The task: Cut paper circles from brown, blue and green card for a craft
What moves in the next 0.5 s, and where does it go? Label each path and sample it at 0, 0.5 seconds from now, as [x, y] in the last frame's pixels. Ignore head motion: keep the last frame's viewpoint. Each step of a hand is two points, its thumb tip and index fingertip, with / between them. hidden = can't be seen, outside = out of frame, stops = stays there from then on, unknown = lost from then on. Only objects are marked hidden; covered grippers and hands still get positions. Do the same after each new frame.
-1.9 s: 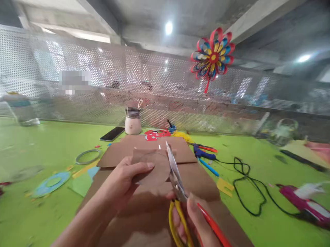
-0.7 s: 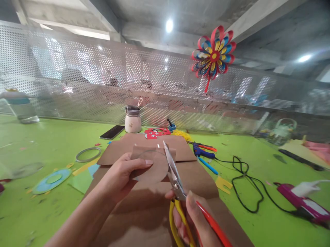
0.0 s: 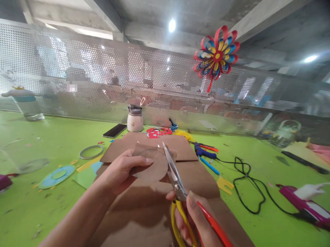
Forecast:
scissors with red and yellow handles: [179, 190] [183, 179]
small brown card circle: [151, 163] [162, 153]
left hand: [154, 161]/[158, 161] [157, 148]/[169, 150]
right hand: [188, 193]/[168, 199] [193, 180]/[172, 186]

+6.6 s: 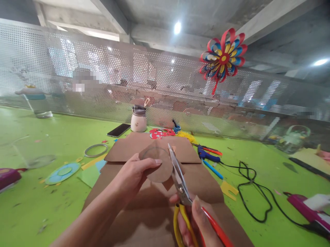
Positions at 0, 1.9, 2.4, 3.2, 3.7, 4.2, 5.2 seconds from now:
small brown card circle: [157, 163] [156, 166] [156, 165] [154, 167] [155, 169] stops
left hand: [163, 162]/[164, 162] [162, 165]/[162, 163] [161, 165]/[162, 163] [158, 166]/[159, 166] [160, 170]/[161, 167] [159, 169]/[160, 168] [159, 169]/[160, 165]

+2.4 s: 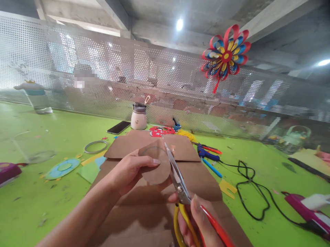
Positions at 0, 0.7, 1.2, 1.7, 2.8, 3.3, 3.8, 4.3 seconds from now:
scissors with red and yellow handles: [182, 191] [181, 194] [181, 192] [180, 193] [183, 185] [185, 182] [180, 184] [182, 184]
small brown card circle: [155, 163] [153, 164] [154, 166] [153, 167] [153, 167] [164, 157] [159, 158] [162, 160]
left hand: [160, 163]/[161, 160] [158, 164]/[158, 163] [159, 167]/[160, 164] [158, 167]/[159, 166] [158, 166]/[159, 162] [169, 155]/[170, 162] [164, 155]/[165, 156] [169, 159]/[172, 158]

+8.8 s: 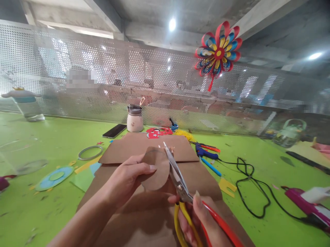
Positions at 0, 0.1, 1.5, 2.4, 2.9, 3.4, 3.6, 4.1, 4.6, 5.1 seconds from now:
scissors with red and yellow handles: [183, 190] hidden hidden [178, 190] [185, 184] [186, 182] [184, 182] [182, 186] stops
left hand: [157, 167]/[159, 172] [157, 167]/[161, 171] [155, 169]/[163, 168] [162, 163]/[164, 161] [163, 162]/[165, 162] [165, 163]/[165, 165] [164, 161]/[164, 162] [168, 165]/[172, 164] [170, 168]/[172, 163] [169, 168]/[172, 161]

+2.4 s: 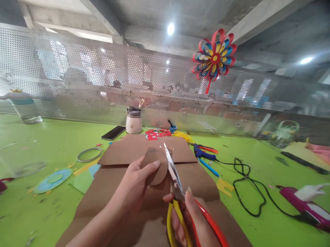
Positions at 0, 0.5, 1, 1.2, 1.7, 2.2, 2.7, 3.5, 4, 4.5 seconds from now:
scissors with red and yellow handles: [177, 190] [184, 184] [185, 181] [183, 182] [181, 186] [181, 185] [180, 186] [180, 186] [179, 187] hidden
left hand: [162, 163]/[164, 161] [162, 163]/[164, 162] [165, 163]/[165, 165] [163, 161]/[164, 162] [167, 165]/[171, 164] stops
right hand: [186, 189]/[164, 198] [188, 187]/[172, 198] [201, 176]/[173, 181] [193, 184]/[172, 188] [186, 196]/[166, 188] [187, 199]/[167, 189] [188, 201]/[167, 192] [187, 202]/[167, 191] [188, 199]/[167, 192] unknown

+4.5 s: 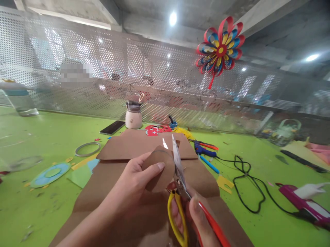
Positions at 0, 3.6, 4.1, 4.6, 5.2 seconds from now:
small brown card circle: [158, 169] [150, 170] [150, 167] [153, 166] [155, 169]
left hand: [171, 165]/[175, 160] [159, 166]/[162, 168] [158, 160]/[155, 164] [164, 157]/[158, 159] [165, 160]/[162, 161]

